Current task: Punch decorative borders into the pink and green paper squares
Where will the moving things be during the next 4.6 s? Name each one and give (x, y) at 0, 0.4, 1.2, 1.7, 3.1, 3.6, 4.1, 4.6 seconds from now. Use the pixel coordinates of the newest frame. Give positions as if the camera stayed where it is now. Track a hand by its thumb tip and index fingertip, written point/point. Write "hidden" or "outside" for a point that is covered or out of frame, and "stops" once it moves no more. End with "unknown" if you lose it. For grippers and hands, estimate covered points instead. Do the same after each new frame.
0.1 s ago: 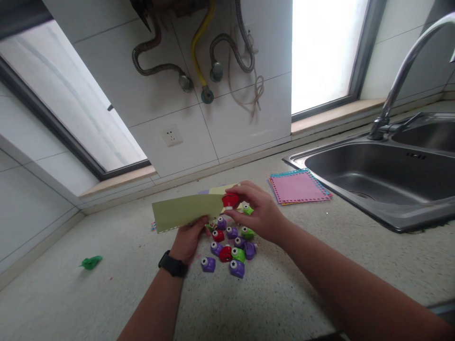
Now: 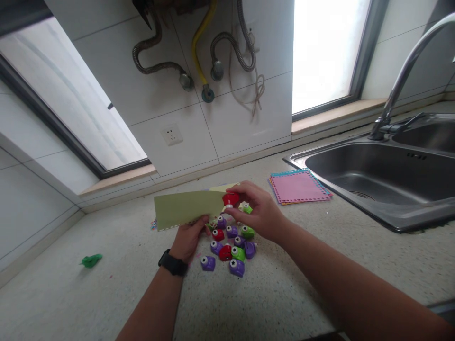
light green paper square: (188, 207) (194, 202) (198, 200) (203, 201) (200, 201) stops
red craft punch: (230, 199) (232, 198) (229, 201) (227, 210) (220, 220) stops
left hand: (208, 217)/(210, 216) (209, 218)/(210, 232) (210, 219)/(211, 228) (214, 222)/(211, 213) (214, 220)/(219, 225) (214, 219)/(216, 228) stops
right hand: (228, 211)/(227, 195) (228, 204)/(231, 197) (226, 204)/(229, 204) (223, 207)/(231, 218) (217, 216)/(226, 224) stops

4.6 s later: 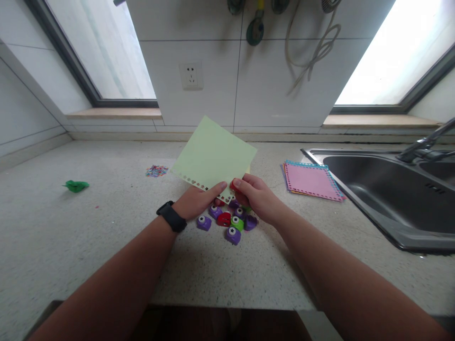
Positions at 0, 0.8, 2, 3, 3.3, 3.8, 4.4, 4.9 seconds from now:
light green paper square: (214, 157) (214, 156) (207, 153) (218, 158) (219, 158) (201, 149) (197, 148) (201, 150)
red craft punch: (234, 186) (234, 185) (245, 176) (238, 189) (236, 192) stops
purple craft punch: hidden hidden (226, 191) (226, 191) (226, 191) (226, 191) (225, 191) (236, 171)
left hand: (228, 183)/(226, 195) (228, 183)/(225, 197) (219, 175)/(222, 181) (220, 181)/(222, 183) (220, 181)/(220, 185) (213, 174)/(214, 172) (211, 171)/(213, 173) (216, 174)/(215, 173)
right hand: (233, 180)/(238, 191) (232, 179)/(238, 190) (245, 170)/(244, 180) (235, 186)/(236, 194) (241, 180)/(237, 185) (240, 180)/(239, 179) (225, 193)/(225, 188) (236, 172)/(235, 168)

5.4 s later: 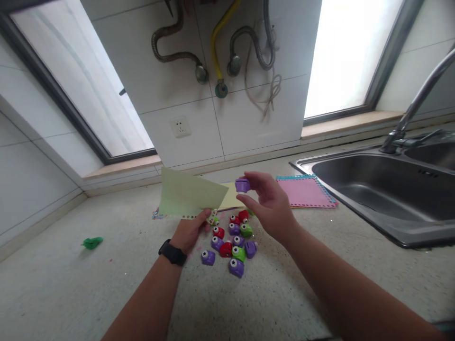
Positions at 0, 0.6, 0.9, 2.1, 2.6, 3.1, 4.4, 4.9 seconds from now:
light green paper square: (190, 196) (187, 199) (186, 198) (187, 200) (187, 199) (192, 198) (203, 193) (204, 193)
purple craft punch: (242, 185) (240, 199) (240, 199) (240, 200) (239, 200) (236, 200) (228, 205) (224, 214)
left hand: (210, 210)/(210, 208) (210, 210)/(210, 210) (210, 209)/(211, 211) (210, 209)/(211, 212) (210, 209)/(211, 210) (212, 211)/(212, 214) (214, 215)/(213, 203) (217, 215)/(219, 204)
right hand: (239, 197)/(245, 176) (234, 212)/(239, 193) (234, 212)/(238, 194) (234, 212)/(239, 196) (233, 212)/(238, 197) (231, 211)/(234, 196) (227, 201)/(234, 211) (222, 209)/(231, 220)

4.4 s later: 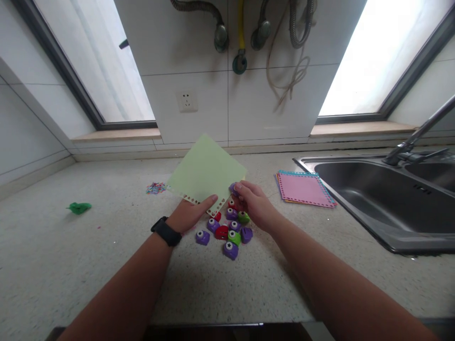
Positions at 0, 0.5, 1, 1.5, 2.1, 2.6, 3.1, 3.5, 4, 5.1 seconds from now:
purple craft punch: (234, 189) (228, 197) (227, 199) (227, 199) (227, 198) (226, 198) (225, 198) (226, 198) (235, 188) hidden
left hand: (216, 197)/(215, 185) (219, 197)/(221, 186) (219, 197)/(223, 188) stops
right hand: (234, 184)/(237, 196) (226, 191)/(233, 205) (225, 192)/(233, 204) (224, 192)/(232, 204) (224, 191)/(232, 203) (224, 192)/(231, 203) (224, 191)/(231, 204) (224, 191)/(231, 203) (236, 181)/(236, 193) (230, 196)/(231, 198)

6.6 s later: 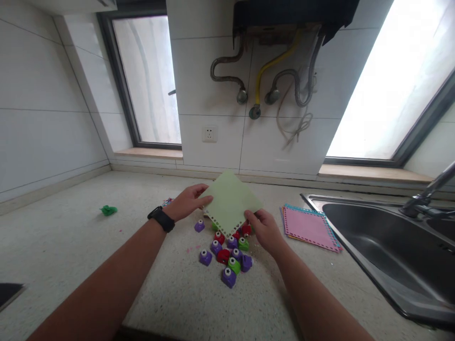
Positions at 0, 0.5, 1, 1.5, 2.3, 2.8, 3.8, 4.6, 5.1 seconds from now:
light green paper square: (230, 202) (217, 204) (209, 194) (211, 195) (215, 198) (217, 202) (220, 205) stops
purple craft punch: (237, 254) (237, 254) (237, 254) (237, 254) (251, 206) (260, 204) (262, 201) (263, 201) (260, 203)
left hand: (213, 199)/(216, 193) (207, 206)/(210, 202) (201, 199)/(203, 197) (202, 200)/(204, 196) (205, 202)/(207, 198) (208, 204)/(209, 200) stops
right hand: (246, 212)/(246, 220) (248, 211)/(245, 213) (250, 217)/(248, 219) (237, 241)/(237, 241) (256, 208)/(255, 206) (264, 202)/(267, 199) (262, 206)/(263, 194) (263, 207)/(272, 199) (260, 215)/(266, 200)

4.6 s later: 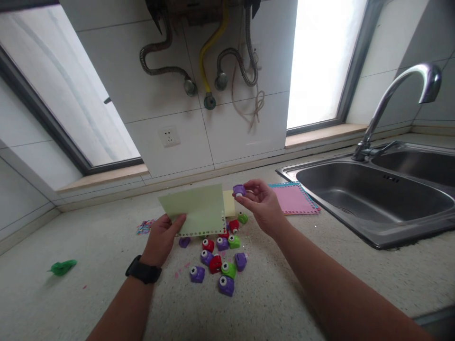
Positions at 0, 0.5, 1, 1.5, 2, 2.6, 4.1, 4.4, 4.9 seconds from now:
light green paper square: (196, 211) (198, 214) (198, 214) (197, 215) (198, 218) (200, 224) (201, 217) stops
purple craft punch: (239, 191) (235, 195) (235, 197) (233, 199) (231, 205) (226, 218) (222, 227) stops
left hand: (185, 217)/(186, 211) (184, 218)/(185, 214) (185, 218)/(185, 214) (184, 218)/(186, 214) (184, 220)/(185, 214) (185, 221)/(189, 220) stops
right hand: (238, 199)/(245, 187) (236, 209)/(238, 191) (234, 212)/(237, 193) (233, 213)/(235, 194) (229, 210)/(227, 205) (223, 216)/(231, 226) (217, 224)/(227, 230) stops

